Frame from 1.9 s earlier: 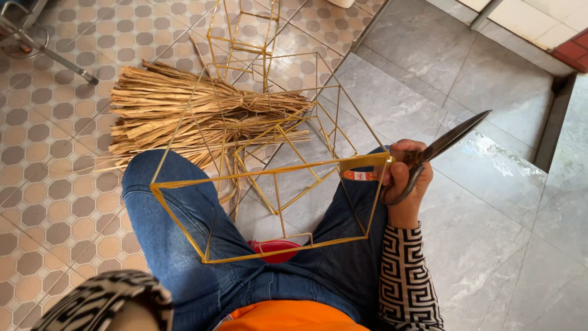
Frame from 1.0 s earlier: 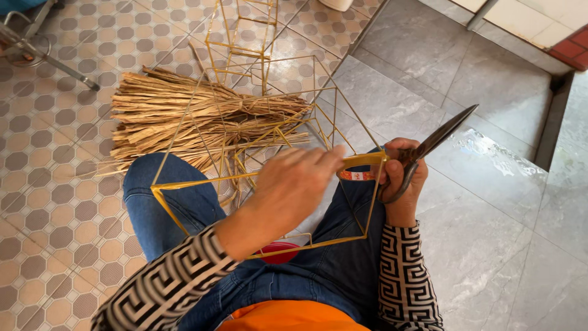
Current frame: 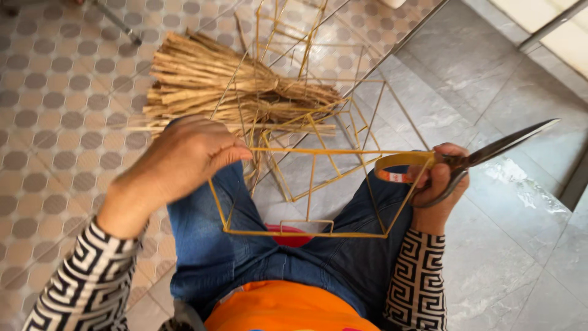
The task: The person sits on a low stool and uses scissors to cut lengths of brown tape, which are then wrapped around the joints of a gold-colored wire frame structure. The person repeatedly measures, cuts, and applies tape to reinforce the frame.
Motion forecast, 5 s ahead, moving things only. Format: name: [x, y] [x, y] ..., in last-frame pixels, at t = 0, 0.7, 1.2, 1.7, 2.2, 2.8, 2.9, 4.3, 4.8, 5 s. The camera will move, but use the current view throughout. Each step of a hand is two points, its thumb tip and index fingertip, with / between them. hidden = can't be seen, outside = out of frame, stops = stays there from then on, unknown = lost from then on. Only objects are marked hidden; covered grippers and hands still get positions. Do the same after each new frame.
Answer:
gold wire basket frame: [317, 161] [292, 156] [254, 179] [304, 169] [303, 153] [305, 151] [306, 150] [315, 145] [316, 138] [317, 139]
large metal scissors: [469, 163] [457, 154] [432, 85] [338, 89] [287, 96] [298, 96] [292, 94] [508, 121] [493, 120] [498, 119]
roll of brown tape: [401, 168] [410, 168] [371, 115] [314, 126] [275, 133] [276, 134] [274, 135] [474, 141] [460, 143] [463, 143]
left hand: [249, 162]/[241, 152] [418, 190]/[391, 182] [319, 121]/[297, 129] [224, 93]/[224, 94] [202, 128]/[205, 119] [204, 124]/[208, 118] [204, 123]/[208, 116] [195, 121]/[194, 123] stops
right hand: [441, 162]/[441, 151] [426, 173]/[426, 149] [384, 119]/[390, 63] [314, 116]/[331, 85] [277, 119]/[288, 92] [284, 125]/[292, 102] [281, 127]/[287, 101] [479, 135]/[505, 113] [462, 134]/[484, 115] [467, 133]/[488, 113]

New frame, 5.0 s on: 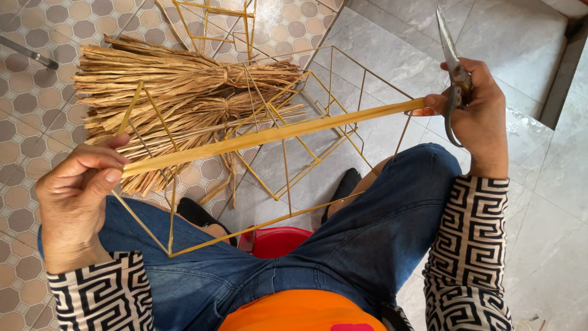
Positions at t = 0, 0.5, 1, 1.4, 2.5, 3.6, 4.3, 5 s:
gold wire basket frame: [266, 147] [260, 141] [263, 141] [259, 142] [252, 145] [277, 187] [263, 228] [247, 182]
large metal scissors: [455, 74] [446, 74] [441, 77] [440, 75] [433, 74] [559, 7] [380, 174] [522, 228]
roll of brown tape: [424, 107] [414, 107] [410, 105] [408, 105] [406, 106] [458, 87] [317, 216] [433, 217]
left hand: [121, 171]/[119, 170] [125, 170]/[116, 159] [223, 139]/[218, 138] [279, 125]/[262, 131] [389, 98]/[390, 95] [465, 107]/[432, 100] [260, 211]/[254, 203] [168, 247]/[165, 231]
right hand: [426, 96]/[444, 69] [420, 94]/[432, 72] [417, 90]/[426, 70] [417, 87]/[424, 69] [409, 87]/[417, 72] [488, 82]/[481, 24] [330, 222]/[329, 159] [479, 240]/[496, 193]

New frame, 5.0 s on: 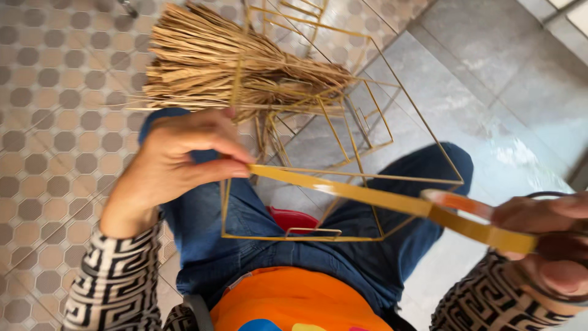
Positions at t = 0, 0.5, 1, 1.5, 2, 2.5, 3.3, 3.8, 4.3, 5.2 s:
gold wire basket frame: [326, 138] [330, 142] [328, 139] [323, 137] [328, 128] [323, 124] [334, 125] [324, 126] [286, 140] [333, 132]
large metal scissors: [562, 244] [550, 225] [512, 197] [486, 191] [481, 187] [474, 181] [467, 177] [460, 177] [468, 144] [329, 105]
roll of brown tape: [473, 221] [488, 203] [451, 182] [431, 169] [428, 163] [423, 163] [414, 164] [418, 164] [424, 163] [299, 126]
left hand: [244, 175]/[248, 159] [229, 167]/[226, 160] [239, 165]/[249, 155] [352, 181]/[337, 167] [376, 176]/[379, 161] [440, 181]/[438, 169] [330, 142]/[316, 129] [442, 176]/[442, 164] [429, 216]/[391, 191] [214, 111]/[222, 105]
right hand: [516, 248]/[543, 210] [493, 215]/[531, 193] [462, 190]/[492, 171] [447, 186]/[466, 169] [444, 183]/[463, 164] [441, 175]/[458, 160] [429, 173]/[447, 155] [426, 180]/[445, 164] [419, 144]/[442, 140] [317, 120]/[337, 101]

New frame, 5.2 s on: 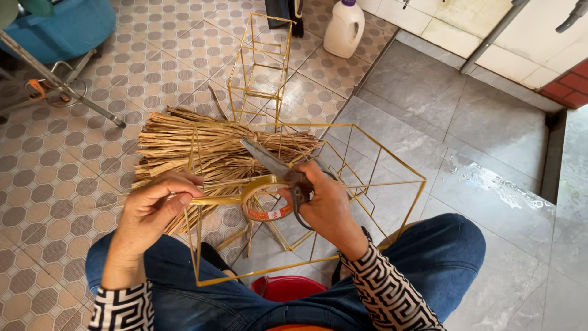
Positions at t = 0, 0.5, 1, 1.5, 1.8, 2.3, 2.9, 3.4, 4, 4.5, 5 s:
gold wire basket frame: [299, 198] [295, 197] [288, 199] [290, 194] [294, 193] [290, 192] [290, 185] [293, 179] [287, 180] [273, 184] [279, 176]
large metal scissors: [289, 177] [306, 193] [435, 190] [471, 164] [450, 165] [443, 165] [441, 162] [439, 161] [430, 160] [426, 163] [437, 160]
roll of brown tape: [267, 199] [276, 208] [367, 195] [438, 181] [425, 182] [418, 185] [423, 183] [420, 184] [414, 183] stops
left hand: [192, 200]/[199, 194] [199, 216]/[201, 205] [203, 221]/[204, 209] [193, 215]/[191, 211] [189, 214]/[186, 214] [209, 210]/[210, 201] [305, 182]/[294, 184] [323, 179]/[309, 184] [258, 188]/[256, 171] [381, 173]/[361, 177] [399, 182]/[378, 182]
right hand: [282, 191]/[295, 172] [288, 211]/[303, 193] [407, 207]/[401, 176] [446, 180]/[464, 170] [423, 178]/[440, 169] [424, 176]/[433, 169] [422, 174]/[430, 165] [423, 173]/[428, 166] [414, 172]/[418, 162] [410, 173]/[414, 164] [418, 175]/[420, 164]

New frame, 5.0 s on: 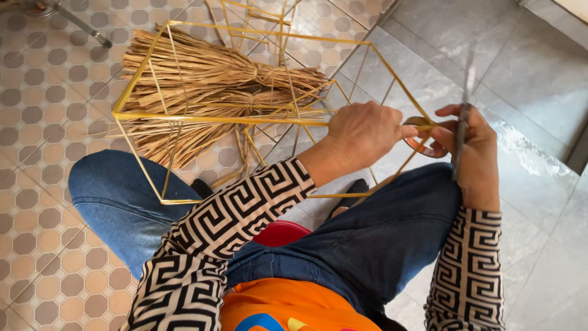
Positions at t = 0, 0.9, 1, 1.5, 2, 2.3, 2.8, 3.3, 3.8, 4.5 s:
gold wire basket frame: [271, 115] [320, 137] [309, 141] [276, 167] [271, 163] [276, 150] [259, 147] [266, 142] [271, 134] [266, 134]
large metal scissors: [464, 110] [411, 209] [393, 202] [377, 229] [423, 166] [438, 161] [354, 226] [344, 216] [342, 216] [353, 216]
roll of brown tape: [424, 137] [349, 191] [341, 190] [336, 216] [347, 182] [354, 174] [356, 168] [370, 170] [377, 184] [372, 171]
left hand: [412, 134]/[387, 132] [339, 217]/[311, 199] [327, 225]/[312, 206] [295, 228]/[284, 218] [307, 206]/[326, 172] [314, 196]/[320, 186] [322, 189]/[333, 177] [337, 182]/[339, 177] [345, 176]/[351, 178] [344, 163]/[337, 167]
right hand: [437, 128]/[443, 114] [368, 207]/[386, 192] [351, 202]/[369, 188] [339, 237]/[348, 208] [361, 187]/[390, 154] [378, 186]/[412, 156] [335, 253]/[352, 223] [322, 230]/[333, 216] [317, 225]/[336, 211] [332, 235]/[351, 215]

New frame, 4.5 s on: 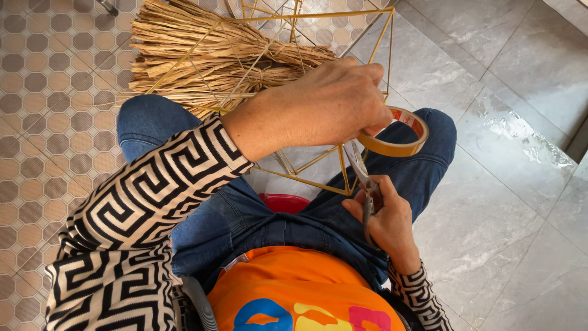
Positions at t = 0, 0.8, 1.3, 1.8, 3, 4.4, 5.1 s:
gold wire basket frame: [289, 92] [281, 96] [281, 97] [288, 104] [371, 10] [367, 92] [344, 113]
large metal scissors: [366, 184] [346, 163] [329, 154] [337, 130] [441, 135] [587, 35] [545, 1]
roll of brown tape: [393, 131] [420, 99] [292, 94] [288, 92] outside [178, 74] [217, 178]
left hand: [366, 123]/[359, 127] [376, 117]/[380, 107] [293, 127]/[285, 120] [293, 125]/[285, 117] [140, 7]/[126, 8] [226, 121]/[210, 113] [248, 193]/[238, 186]
right hand: [345, 202]/[363, 184] [325, 174]/[338, 161] [318, 159]/[332, 153] [313, 147]/[323, 121] [435, 139]/[417, 107] [549, 7]/[567, 17] [468, 11]/outside

